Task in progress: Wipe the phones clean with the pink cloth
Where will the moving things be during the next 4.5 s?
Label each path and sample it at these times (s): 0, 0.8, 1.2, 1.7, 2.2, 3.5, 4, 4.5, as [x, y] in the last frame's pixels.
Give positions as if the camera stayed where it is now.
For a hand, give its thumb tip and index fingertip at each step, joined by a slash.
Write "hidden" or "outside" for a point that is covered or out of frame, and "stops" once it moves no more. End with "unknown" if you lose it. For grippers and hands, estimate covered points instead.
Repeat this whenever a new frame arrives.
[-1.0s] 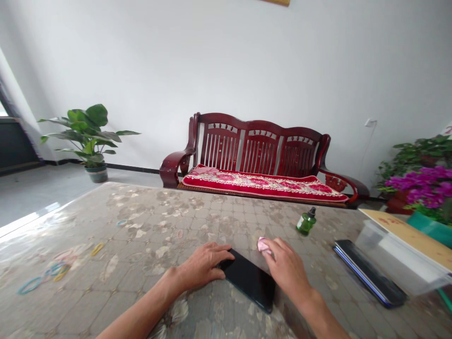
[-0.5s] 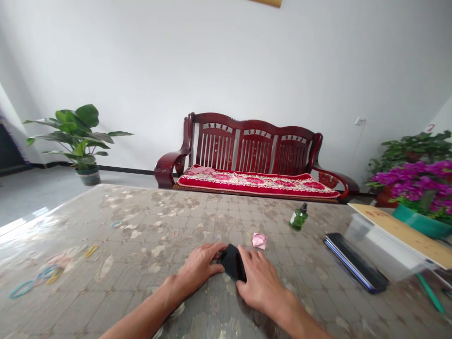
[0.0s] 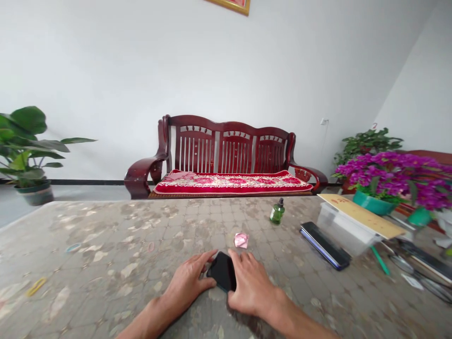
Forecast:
black smartphone: [227, 278] [223, 278] [276, 249] [321, 238] hidden [302, 257] [276, 280] [242, 288]
stack of dark phones: [324, 246] [324, 246] [324, 246] [324, 246] hidden [300, 267] [272, 290] [236, 300]
left hand: [207, 280]/[216, 253] [211, 258]/[209, 248] [193, 254]/[196, 245] [188, 256]/[194, 252] [189, 255]/[195, 252] unknown
right hand: [235, 294]/[229, 253] [227, 295]/[225, 256] [274, 255]/[273, 233] [317, 238]/[320, 232] unknown

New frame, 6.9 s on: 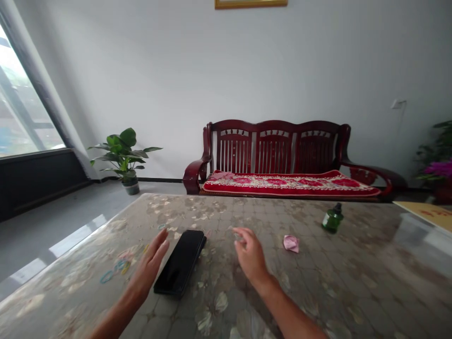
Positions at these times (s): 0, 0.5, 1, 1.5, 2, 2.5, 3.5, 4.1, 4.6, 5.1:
pink cloth: [291, 244] [290, 239] [279, 239] [275, 238] [276, 248] [274, 232] [264, 235] [267, 236] [274, 236] [276, 231]
green spray bottle: [333, 218] [333, 218] [333, 218] [333, 218] [333, 218] [333, 218] [332, 218] [307, 241] [303, 245] [301, 248]
left hand: [169, 238]/[168, 229] [261, 252]/[261, 243] [281, 241]/[278, 244] [273, 238]/[272, 235] [270, 249]/[271, 240] [274, 234]/[277, 230] [261, 220]/[263, 216] [260, 222]/[267, 219] [268, 219]/[271, 217] [269, 216]/[271, 213]
right hand: [235, 235]/[235, 229] [288, 234]/[286, 240] [280, 230]/[275, 231] [280, 242]/[272, 226] [281, 235]/[275, 227] [278, 234]/[277, 236] [324, 215]/[344, 211] [308, 249]/[301, 229] [310, 211]/[297, 210] [309, 211]/[292, 213]

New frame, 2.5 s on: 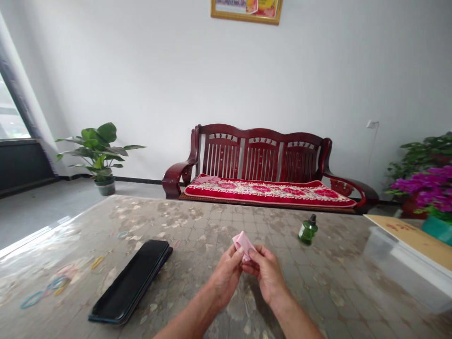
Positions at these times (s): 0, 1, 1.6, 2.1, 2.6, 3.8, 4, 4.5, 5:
pink cloth: [244, 246] [236, 248] [239, 249] [245, 250] [247, 245] [256, 244] stops
green spray bottle: [308, 231] [309, 230] [281, 254] [275, 260] [273, 263] stops
left hand: [244, 248]/[249, 243] [235, 230]/[239, 226] [235, 232]/[243, 230] [240, 231]/[246, 228] [241, 228]/[247, 223] [248, 229]/[253, 223] stops
right hand: [248, 248]/[248, 250] [300, 227]/[320, 223] [281, 264]/[277, 242] [284, 223]/[273, 221] [283, 223]/[268, 224] [270, 232]/[265, 222] [270, 232]/[265, 223] [269, 230]/[264, 225] [268, 230]/[262, 226]

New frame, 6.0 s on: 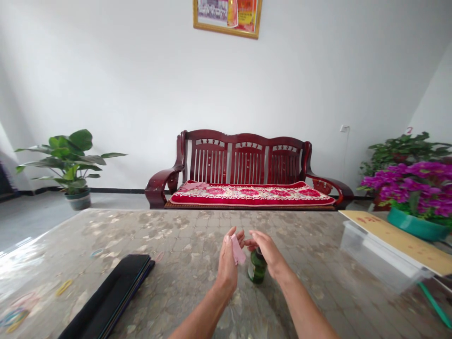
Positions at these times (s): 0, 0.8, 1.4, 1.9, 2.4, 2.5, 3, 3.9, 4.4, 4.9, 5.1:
black smartphone: [109, 296] [109, 296] [109, 296] [109, 296] [109, 296] [109, 296] [114, 299] [125, 282] [216, 280] [224, 284] [225, 285]
pink cloth: [237, 250] [232, 249] [213, 260] [214, 263] [223, 281] [224, 279] [228, 278] [234, 273] [244, 261] [245, 257] [246, 257]
green spray bottle: [257, 266] [259, 265] [306, 251] [324, 254] stops
left hand: [229, 235]/[235, 228] [222, 234]/[229, 229] [209, 241]/[214, 238] [206, 244]/[219, 241] [217, 259]/[228, 253] [216, 260]/[224, 254] [137, 284]/[137, 257] [140, 278]/[138, 247] [217, 286]/[214, 261] [230, 282]/[221, 263] [231, 288]/[225, 270]
right hand: [252, 231]/[247, 232] [257, 240]/[249, 231] [298, 251]/[302, 244] [320, 260]/[328, 256] [219, 275]/[220, 270] [222, 272]/[223, 271] [226, 272]/[226, 271] [233, 268]/[230, 266] [244, 256]/[243, 256] [246, 253]/[243, 253] [246, 253]/[243, 257]

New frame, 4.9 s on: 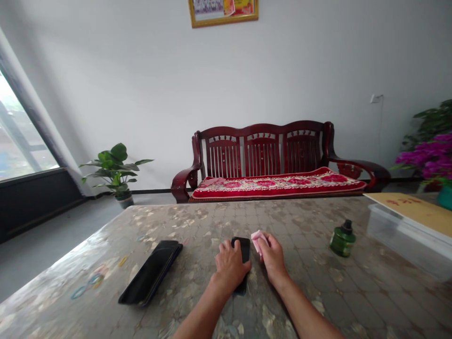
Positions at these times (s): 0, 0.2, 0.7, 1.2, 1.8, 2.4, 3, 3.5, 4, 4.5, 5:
pink cloth: [258, 241] [258, 241] [262, 244] [251, 244] [249, 247] [245, 240] [238, 236] [236, 239] [238, 242] [243, 245] [247, 247]
left hand: [246, 263]/[238, 247] [246, 267]/[241, 253] [232, 286]/[241, 279] [235, 297]/[243, 286] [237, 292]/[244, 287] [241, 290]/[241, 294] [239, 290]/[241, 293] [240, 291]/[242, 291] [239, 292]/[243, 291] [239, 291]/[244, 289] [239, 292]/[245, 287]
right hand: [258, 237]/[256, 238] [258, 237]/[257, 241] [259, 242]/[266, 247] [251, 242]/[250, 247] [249, 246]/[243, 250] [244, 240]/[242, 244] [238, 235]/[235, 240] [237, 238]/[234, 243] [239, 241]/[236, 247] [243, 244]/[240, 248] [248, 245]/[244, 249]

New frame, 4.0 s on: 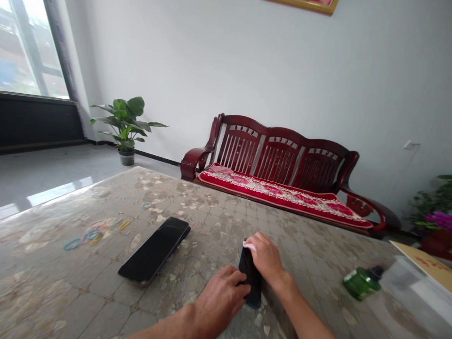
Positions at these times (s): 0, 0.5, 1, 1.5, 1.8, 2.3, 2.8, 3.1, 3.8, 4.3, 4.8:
pink cloth: [249, 246] [253, 250] [258, 254] [261, 262] [262, 250] [261, 251] [256, 252] [250, 262] [246, 257] [245, 268] [249, 273]
right hand: [250, 245]/[245, 249] [255, 249]/[249, 252] [259, 252]/[254, 255] [262, 258]/[255, 262] [262, 249]/[257, 254] [262, 251]/[256, 256] [257, 250]/[253, 256] [253, 258]/[247, 262] [249, 255]/[243, 258] [248, 264]/[241, 267] [252, 270]/[246, 273]

